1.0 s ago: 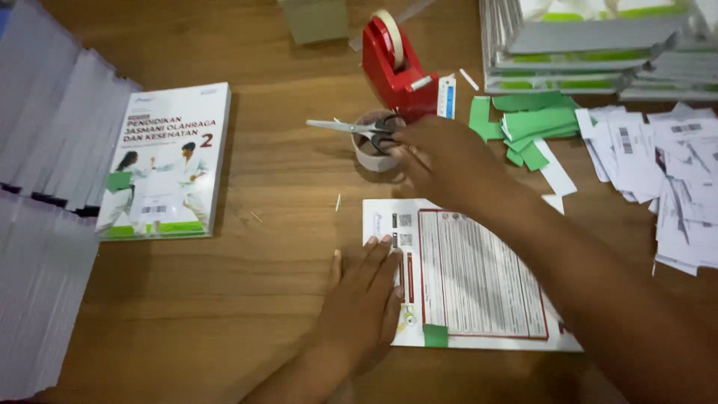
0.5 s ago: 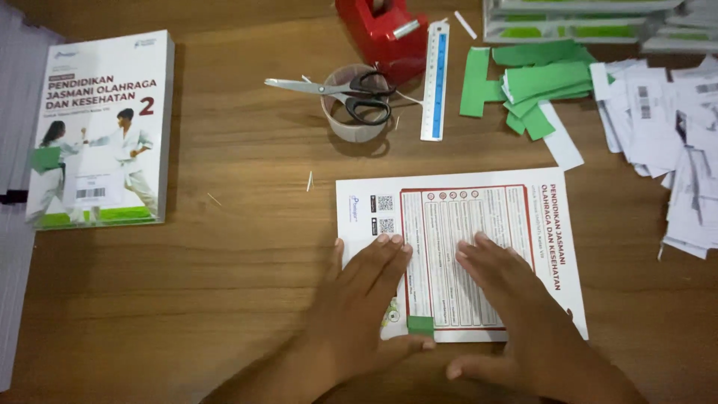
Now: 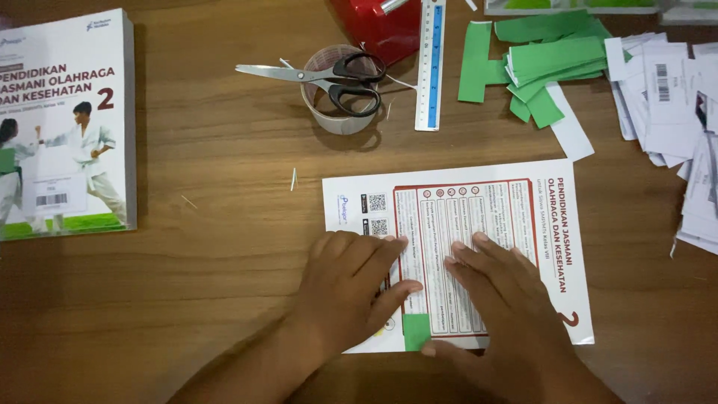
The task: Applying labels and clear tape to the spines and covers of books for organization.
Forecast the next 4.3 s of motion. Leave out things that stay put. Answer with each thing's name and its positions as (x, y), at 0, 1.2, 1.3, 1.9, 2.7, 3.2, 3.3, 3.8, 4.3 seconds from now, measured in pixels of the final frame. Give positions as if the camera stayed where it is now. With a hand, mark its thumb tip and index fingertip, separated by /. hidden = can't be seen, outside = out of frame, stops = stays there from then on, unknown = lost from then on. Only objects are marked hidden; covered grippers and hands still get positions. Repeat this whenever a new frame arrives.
white textbook with green spine label: (454, 258) (456, 248) (455, 251) (491, 206) (453, 264) (449, 262) stops
left hand: (416, 286)/(406, 245) (454, 387)/(449, 312) (459, 386)/(457, 317) (334, 353)/(336, 315) (367, 288)/(363, 257) (396, 338)/(389, 252) (406, 337)/(389, 245) (410, 287)/(393, 243) (373, 327)/(387, 249)
right hand: (424, 354)/(446, 265) (473, 272)/(465, 259) (484, 273)/(474, 254) (584, 331)/(607, 240) (534, 238)/(523, 226) (454, 257)/(463, 197) (455, 258)/(456, 199) (458, 259)/(460, 199) (458, 252)/(456, 196)

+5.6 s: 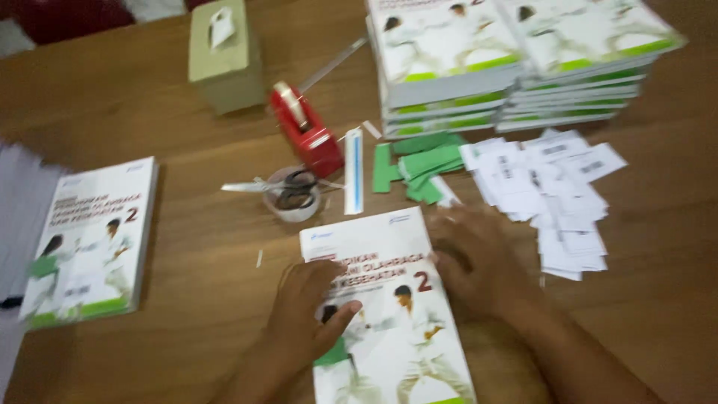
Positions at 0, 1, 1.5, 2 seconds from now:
white textbook with green spine label: (381, 314) (377, 281) stops
white barcode label: (506, 171) (510, 168) (542, 160) (344, 179)
left hand: (356, 306)/(343, 269) (521, 237)/(516, 202) (544, 230)/(517, 189) (340, 183)/(339, 180)
right hand: (435, 262)/(433, 224) (530, 194)/(541, 189) (558, 186)/(556, 179) (430, 255)/(426, 254)

